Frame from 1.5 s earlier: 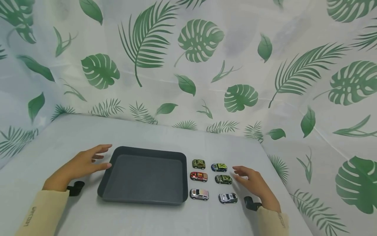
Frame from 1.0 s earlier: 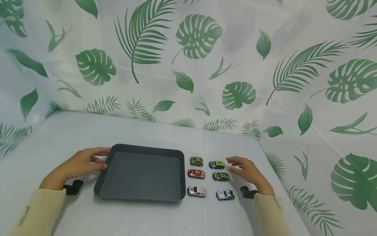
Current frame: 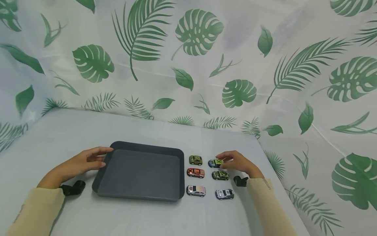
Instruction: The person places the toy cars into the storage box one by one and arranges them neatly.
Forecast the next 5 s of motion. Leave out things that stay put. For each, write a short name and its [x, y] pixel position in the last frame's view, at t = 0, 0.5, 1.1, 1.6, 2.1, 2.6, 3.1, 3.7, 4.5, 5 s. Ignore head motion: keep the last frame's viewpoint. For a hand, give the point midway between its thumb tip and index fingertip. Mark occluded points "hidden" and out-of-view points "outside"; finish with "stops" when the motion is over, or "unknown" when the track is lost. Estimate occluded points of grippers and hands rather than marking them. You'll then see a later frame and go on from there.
blue and lime green toy car: [216, 163] [216, 163] [219, 160] [217, 159] [210, 157] [199, 158] [188, 158] [174, 156] [160, 153] [150, 154]
right hand: [224, 163] [223, 164] [225, 162] [223, 159] [216, 158] [206, 158] [194, 158] [181, 157] [166, 154] [157, 154]

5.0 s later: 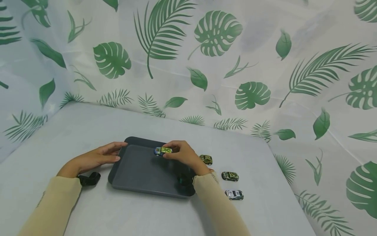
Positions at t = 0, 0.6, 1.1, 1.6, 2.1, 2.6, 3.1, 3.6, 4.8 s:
blue and lime green toy car: [163, 151] [154, 152] [147, 151] [140, 152] [136, 152] stops
right hand: [170, 152] [161, 153] [153, 152] [147, 152] [144, 151] [145, 151] [150, 152] [160, 156] [184, 165]

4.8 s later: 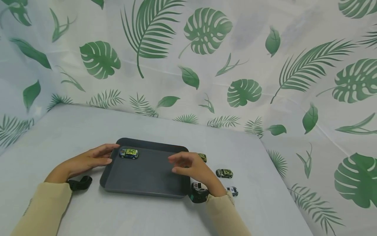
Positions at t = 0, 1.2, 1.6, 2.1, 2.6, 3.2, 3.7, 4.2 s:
right hand: [178, 164] [207, 172] [214, 173] [221, 174] [225, 173] [229, 171] stops

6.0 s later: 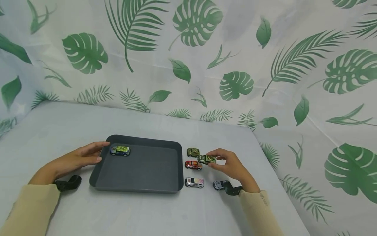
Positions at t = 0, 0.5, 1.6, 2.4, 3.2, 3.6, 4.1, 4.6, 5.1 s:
black and green camouflage toy car: [207, 159] [199, 159] [180, 155] [165, 153] [150, 155] [143, 157] [136, 160] [128, 162] [122, 162]
right hand: [214, 160] [205, 160] [187, 155] [173, 153] [159, 155] [151, 157] [144, 160] [137, 162] [131, 161]

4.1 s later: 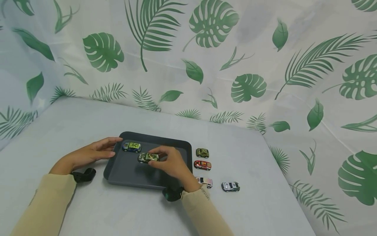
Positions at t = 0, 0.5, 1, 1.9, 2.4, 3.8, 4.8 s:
black and green camouflage toy car: [148, 157] [141, 159] [135, 159] [131, 157] stops
right hand: [155, 158] [149, 159] [143, 158] [140, 157] [138, 155] [149, 160] [172, 168]

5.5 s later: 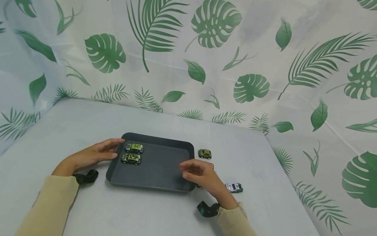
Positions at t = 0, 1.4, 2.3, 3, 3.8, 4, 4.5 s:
silver and black toy car: [234, 187] [234, 187] [234, 187] [234, 187] [232, 183] [231, 181] [227, 179]
right hand: [188, 170] [221, 170] [234, 175] [238, 186] [237, 185] [235, 184] [231, 181]

